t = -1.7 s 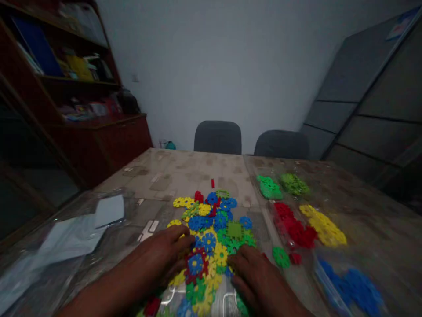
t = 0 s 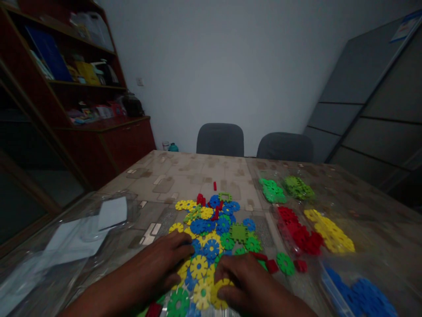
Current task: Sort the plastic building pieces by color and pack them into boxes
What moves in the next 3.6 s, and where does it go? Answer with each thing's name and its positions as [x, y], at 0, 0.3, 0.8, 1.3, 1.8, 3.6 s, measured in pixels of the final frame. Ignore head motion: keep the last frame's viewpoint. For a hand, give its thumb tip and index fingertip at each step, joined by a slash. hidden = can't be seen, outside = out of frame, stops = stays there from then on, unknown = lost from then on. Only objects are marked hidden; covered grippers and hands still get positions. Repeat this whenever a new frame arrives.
bunch of yellow gear pieces: [222, 292] [207, 296] [215, 298] [217, 294] [214, 269] hidden
right hand: [222, 299]/[216, 288] outside/[200, 284] [222, 314]/[211, 265] outside/[215, 278] [228, 276]/[220, 269] [247, 289]/[234, 270]

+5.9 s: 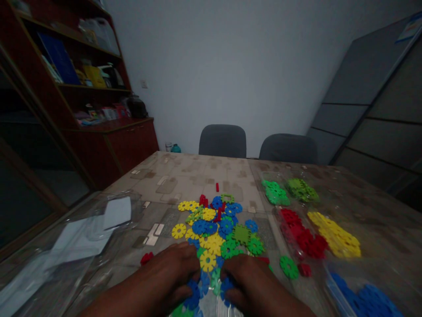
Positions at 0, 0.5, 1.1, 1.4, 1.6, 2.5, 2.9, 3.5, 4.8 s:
stack of blue gear pieces: [192, 293] [199, 283] [194, 262] [195, 257] [195, 259] [212, 276] [313, 238] hidden hidden
left hand: [189, 291]/[194, 290] [195, 299]/[202, 275] [194, 268]/[190, 267] [195, 258]/[193, 262] [194, 261]/[194, 263] [202, 290]/[208, 272] [195, 248]/[201, 246] [191, 256]/[204, 237] [197, 257]/[205, 257]
right hand: [234, 301]/[225, 291] outside outside/[199, 314] [198, 312]/[191, 304] unknown

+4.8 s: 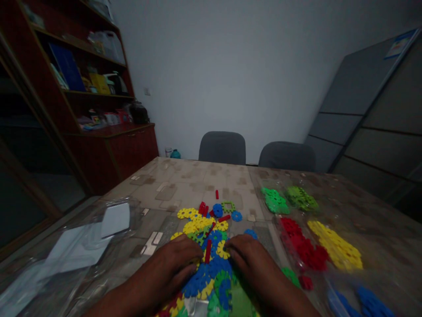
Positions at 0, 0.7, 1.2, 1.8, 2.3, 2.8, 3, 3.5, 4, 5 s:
stack of blue gear pieces: hidden [232, 259] [228, 266] [222, 269] [227, 264] [209, 284] [204, 278] [202, 282] [245, 250] hidden
left hand: [196, 267]/[205, 268] [192, 297]/[196, 280] [190, 299]/[195, 280] [190, 288]/[192, 279] [205, 287]/[198, 290] [186, 274]/[192, 271] [184, 287]/[194, 276] [190, 287]/[193, 286] outside/[195, 284] [163, 263]/[176, 236]
right hand: [229, 255]/[221, 254] [234, 258]/[229, 257] [226, 263]/[215, 258] [224, 277]/[222, 271] [229, 267]/[225, 272] [213, 290]/[208, 278] [211, 293]/[203, 276] [207, 299]/[199, 276] [247, 257]/[242, 255] [269, 310]/[252, 272]

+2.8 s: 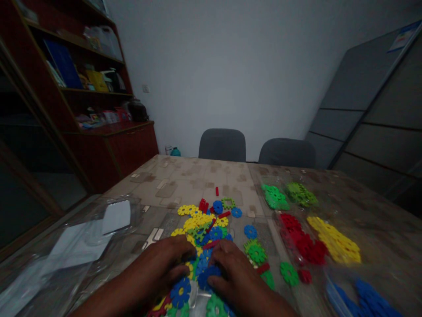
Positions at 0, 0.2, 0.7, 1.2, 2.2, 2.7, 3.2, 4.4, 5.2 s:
pile of mixed plastic building pieces: [208, 248] [208, 248] [208, 248] [208, 248] [208, 248] [214, 263] [214, 265] [214, 255] [207, 270]
stack of blue gear pieces: [209, 278] [204, 273] [202, 276] [244, 246] hidden hidden hidden hidden hidden
left hand: [187, 269]/[193, 266] [185, 281]/[195, 270] [190, 281]/[193, 280] [162, 316]/[196, 278] [163, 258]/[177, 232] [173, 286]/[188, 263] [166, 290]/[180, 269] [226, 199]/[228, 193] [203, 226]/[208, 222]
right hand: [213, 284]/[208, 273] [211, 287]/[204, 270] [208, 292]/[200, 271] [246, 252]/[241, 250] [268, 302]/[252, 266] [257, 307]/[247, 266] [259, 287]/[256, 265] [250, 280]/[240, 276] [249, 270]/[240, 266]

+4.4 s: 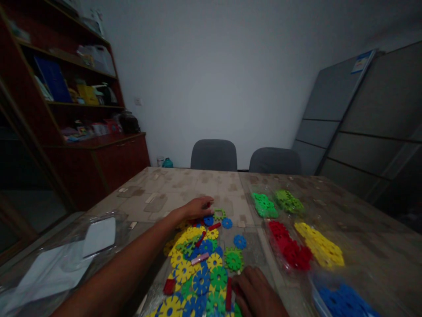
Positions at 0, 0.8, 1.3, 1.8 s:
pile of mixed plastic building pieces: [200, 269] [191, 284] [191, 287] [197, 283]
left hand: [216, 210]/[218, 203] [193, 239]/[198, 235] [173, 233]/[180, 228] [178, 253]/[185, 251]
right hand: [241, 294]/[231, 291] [239, 283]/[230, 280] [234, 297]/[224, 287] [228, 289]/[224, 290]

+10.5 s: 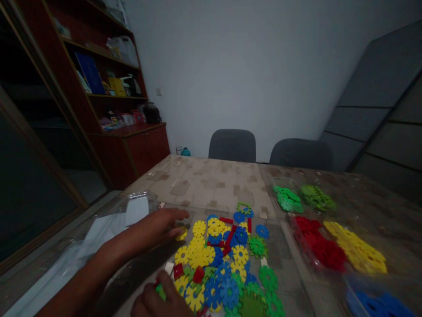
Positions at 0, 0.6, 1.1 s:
left hand: [180, 230]/[189, 219] [190, 257]/[205, 238] [195, 260]/[211, 232]
right hand: outside [244, 291]/[234, 264] [226, 308]/[221, 262]

